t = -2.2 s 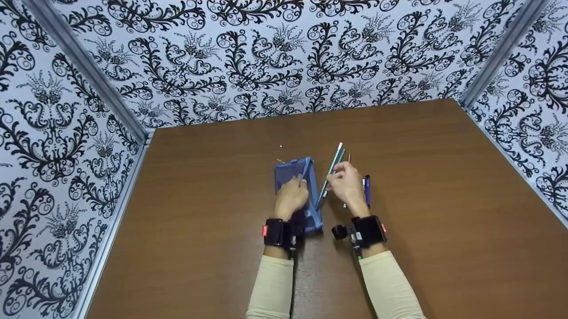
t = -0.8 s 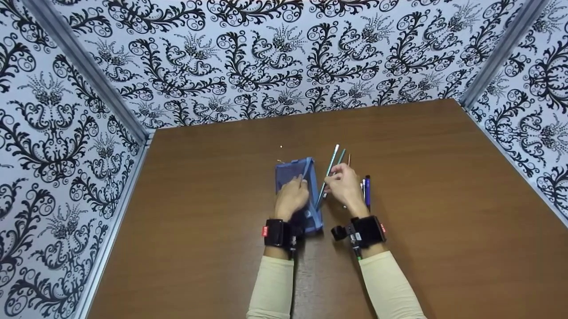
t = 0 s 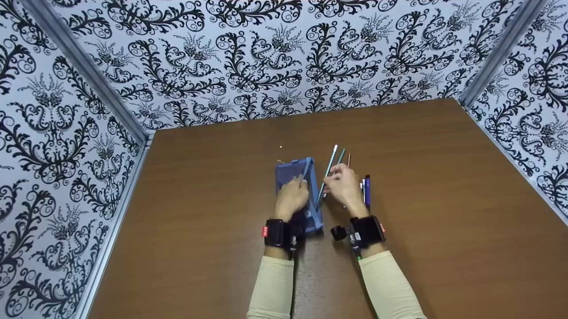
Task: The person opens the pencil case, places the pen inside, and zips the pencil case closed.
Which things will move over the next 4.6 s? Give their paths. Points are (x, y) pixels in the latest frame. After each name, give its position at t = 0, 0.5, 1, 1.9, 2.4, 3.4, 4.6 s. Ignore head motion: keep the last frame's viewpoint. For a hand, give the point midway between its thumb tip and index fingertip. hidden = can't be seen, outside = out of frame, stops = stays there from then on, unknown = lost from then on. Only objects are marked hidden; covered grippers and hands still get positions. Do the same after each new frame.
pale blue pencil with white end: (326, 177) (324, 178) (322, 180) (313, 187) (310, 189) (309, 190) hidden
right hand: (330, 179) (327, 180) (324, 182) (316, 189) stops

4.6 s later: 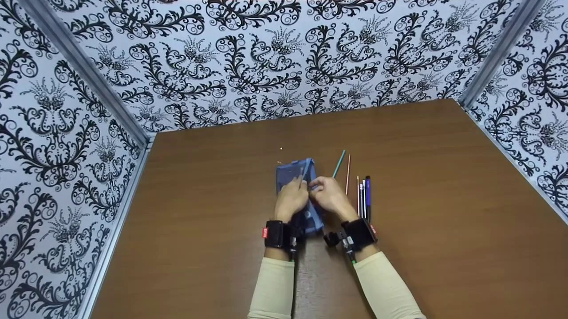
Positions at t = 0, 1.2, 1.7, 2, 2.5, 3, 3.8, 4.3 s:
teal pencil: (335, 175) (335, 175) (335, 175) (335, 175) (335, 175) (334, 175) (329, 187) (322, 189)
right hand: (314, 192) (318, 189) (324, 187) (328, 188) (328, 191) (330, 193) (334, 209) (329, 200)

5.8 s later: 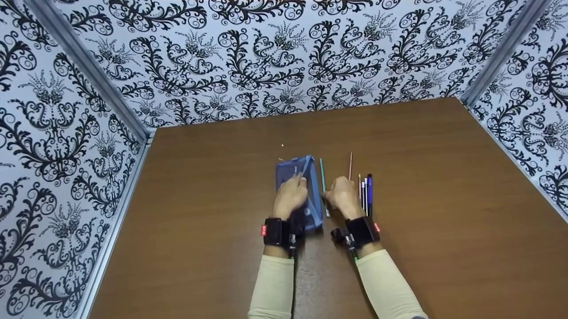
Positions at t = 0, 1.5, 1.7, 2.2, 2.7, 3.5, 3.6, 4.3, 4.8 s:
teal pencil: (324, 187) (328, 176) (328, 174) (332, 166) (332, 164) (332, 163) (332, 163) (328, 165) (323, 168)
right hand: (329, 199) (329, 186) (330, 183) (331, 178) (330, 177) (330, 177) (330, 177) (327, 178) (323, 182)

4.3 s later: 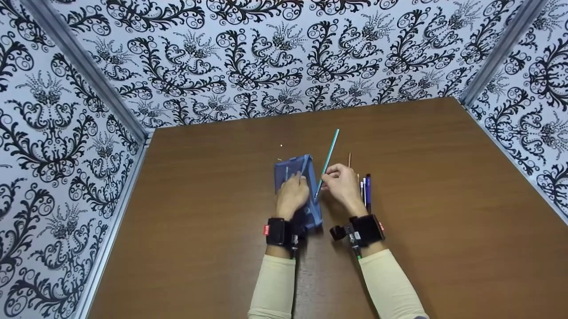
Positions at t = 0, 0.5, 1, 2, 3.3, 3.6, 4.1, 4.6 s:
teal pencil: (327, 165) (321, 168) (318, 173) (316, 180) (317, 183) stops
right hand: (326, 178) (322, 182) (319, 188) (318, 194) (319, 197) stops

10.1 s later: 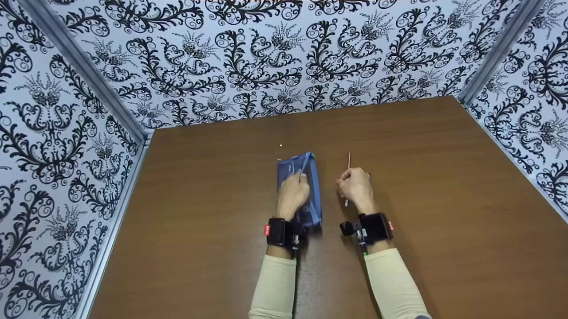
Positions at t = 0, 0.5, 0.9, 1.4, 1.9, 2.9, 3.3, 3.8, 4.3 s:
red striped pencil: (348, 175) (348, 175) (348, 175) (346, 178) (344, 178) (342, 184) stops

